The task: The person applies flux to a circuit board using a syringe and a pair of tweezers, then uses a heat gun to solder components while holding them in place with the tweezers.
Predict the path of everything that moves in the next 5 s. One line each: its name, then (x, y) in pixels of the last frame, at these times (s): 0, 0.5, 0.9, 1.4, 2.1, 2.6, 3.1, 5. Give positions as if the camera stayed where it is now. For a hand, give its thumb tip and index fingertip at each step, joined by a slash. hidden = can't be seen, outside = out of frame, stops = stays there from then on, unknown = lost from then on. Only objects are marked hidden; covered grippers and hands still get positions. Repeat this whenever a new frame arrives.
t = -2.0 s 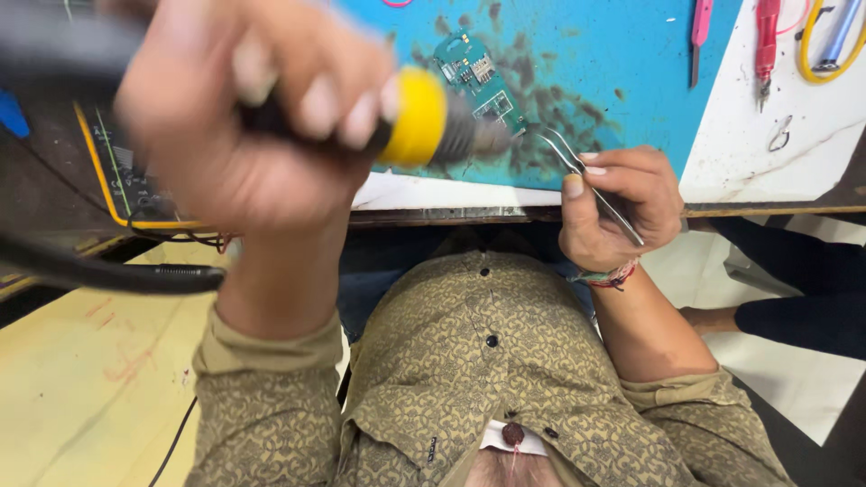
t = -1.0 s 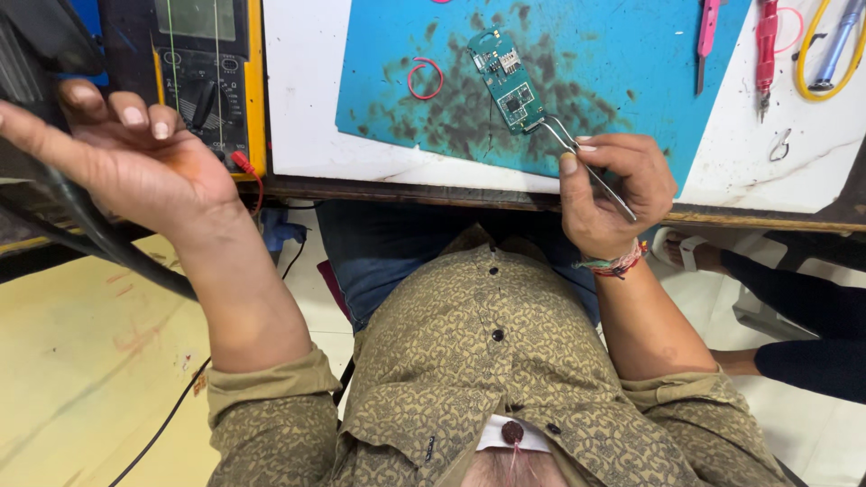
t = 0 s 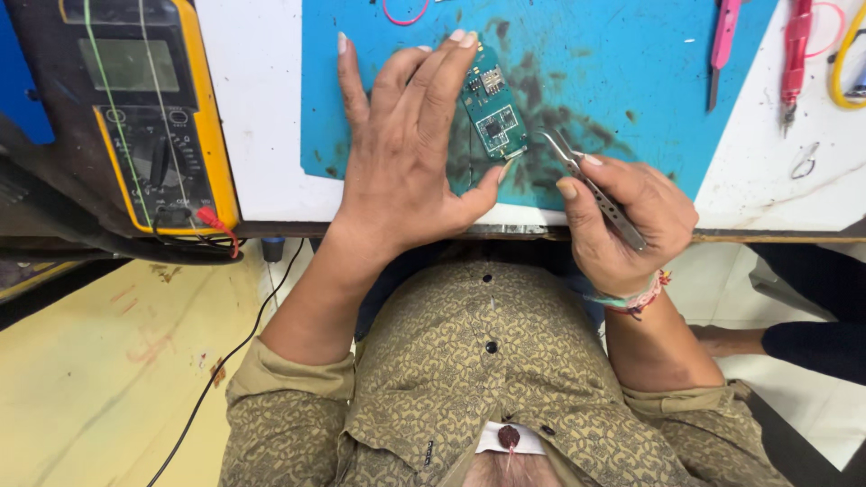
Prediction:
curved metal tweezers: (595, 193) (571, 185) (570, 186) (566, 186) (579, 184) (589, 179) (590, 192) (595, 193)
green circuit board: (491, 103) (498, 113) (500, 110) (499, 111) (502, 105) (510, 110) stops
left hand: (500, 171)/(466, 38) (503, 183)/(472, 51) (506, 182)/(484, 55) (504, 182)/(485, 58) (509, 181)/(491, 55) (513, 179)/(488, 47) (510, 172)/(485, 47) outside
right hand: (566, 176)/(589, 162) (549, 175)/(566, 161) (548, 177)/(565, 164) (545, 177)/(562, 164) (557, 173)/(574, 162) (573, 173)/(588, 163) (571, 182)/(587, 174) (572, 175)/(594, 165)

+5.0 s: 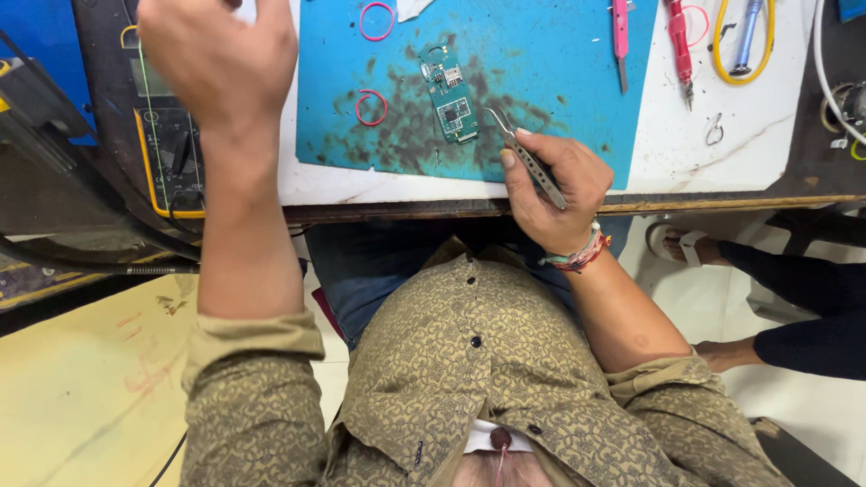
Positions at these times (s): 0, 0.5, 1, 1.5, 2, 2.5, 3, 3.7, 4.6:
curved metal tweezers: (529, 161) (535, 160) (527, 143) (516, 120) (500, 175) (497, 181) (494, 189) (496, 186) (517, 149)
white flux syringe: hidden (345, 81) (378, 104) (407, 124) (411, 134) (416, 139) (419, 144) (422, 144) (312, 81)
left hand: outside (357, 85)/(338, 65) (374, 75)/(348, 45) (427, 131)/(409, 104) (432, 134)/(410, 109) (432, 136)/(412, 112) (432, 141)/(415, 116) (433, 141)/(417, 116) (379, 102)/(366, 59)
right hand: (510, 149)/(522, 135) (520, 152)/(532, 140) (228, 223)/(166, 160) (480, 124)/(488, 87) (460, 167)/(472, 142) (453, 170)/(462, 145) (456, 174)/(455, 149) (459, 171)/(455, 148) (493, 144)/(498, 128)

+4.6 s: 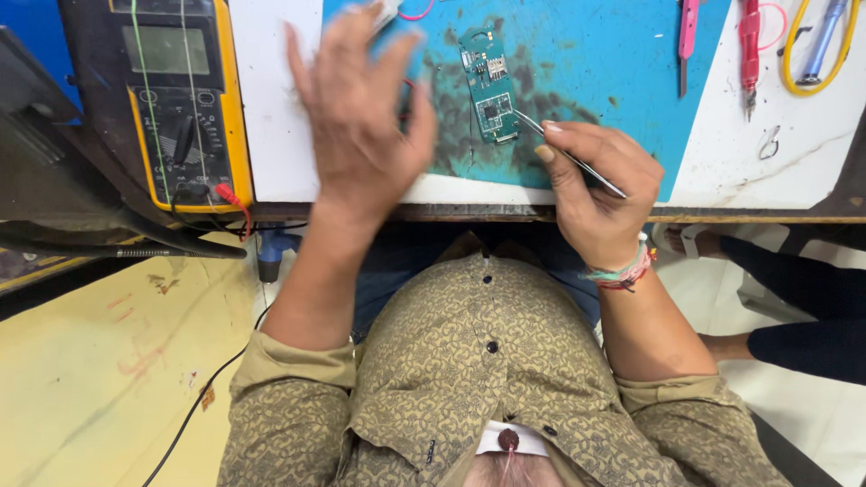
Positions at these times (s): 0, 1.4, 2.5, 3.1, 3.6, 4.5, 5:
curved metal tweezers: (570, 154) (556, 155) (554, 157) (548, 152) (578, 131) (570, 143) (571, 140)
left hand: (420, 89)/(412, 40) (484, 159)/(469, 119) stops
right hand: (542, 147)/(552, 131) (532, 143)/(540, 132) (532, 142)/(539, 134) (525, 139)/(533, 129) (551, 129)/(561, 109) (546, 133)/(552, 123) (548, 129)/(552, 116)

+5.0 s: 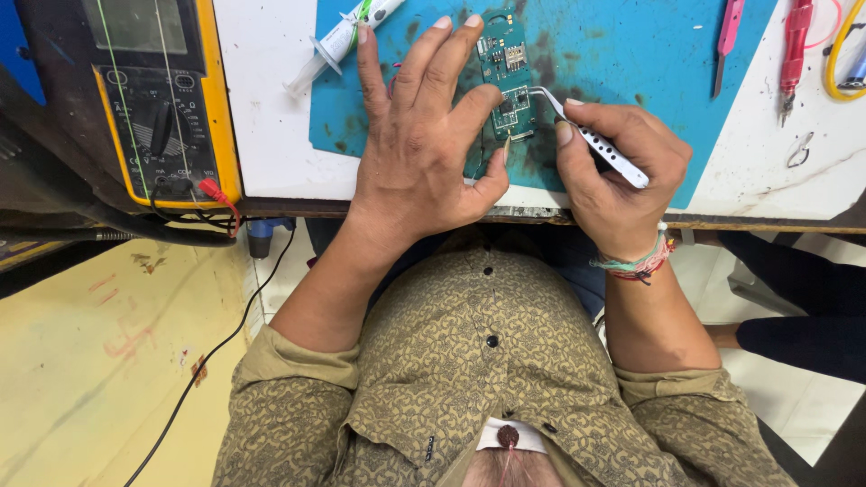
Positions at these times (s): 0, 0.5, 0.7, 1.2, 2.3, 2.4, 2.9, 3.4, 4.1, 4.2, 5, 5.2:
curved metal tweezers: (591, 137) (584, 138) (589, 138) (585, 136) (583, 141) (577, 143) (577, 140) (571, 144) (591, 139) (595, 141) (582, 146) (581, 148)
green circuit board: (506, 77) (504, 77) (502, 76) (501, 77) (502, 74) (502, 73) (502, 72) (501, 73) (497, 102) (497, 110) stops
left hand: (494, 152)/(483, 108) (494, 152)/(483, 107) (493, 150)/(481, 107) (493, 151)/(481, 108) (493, 151)/(481, 104) (493, 151)/(481, 104) (494, 148)/(480, 104) (494, 148)/(480, 103) (488, 142)/(480, 76) (493, 147)/(477, 88) (502, 148)/(487, 98) (502, 149)/(488, 97)
right hand: (567, 123)/(572, 110) (560, 129)/(570, 112) (565, 123)/(570, 115) (565, 125)/(570, 116) (559, 129)/(566, 118) (556, 130)/(563, 118) (557, 127)/(565, 113) (549, 131)/(555, 113) (569, 123)/(578, 107) (575, 126)/(581, 107) (558, 135)/(569, 120) (559, 137)/(569, 123)

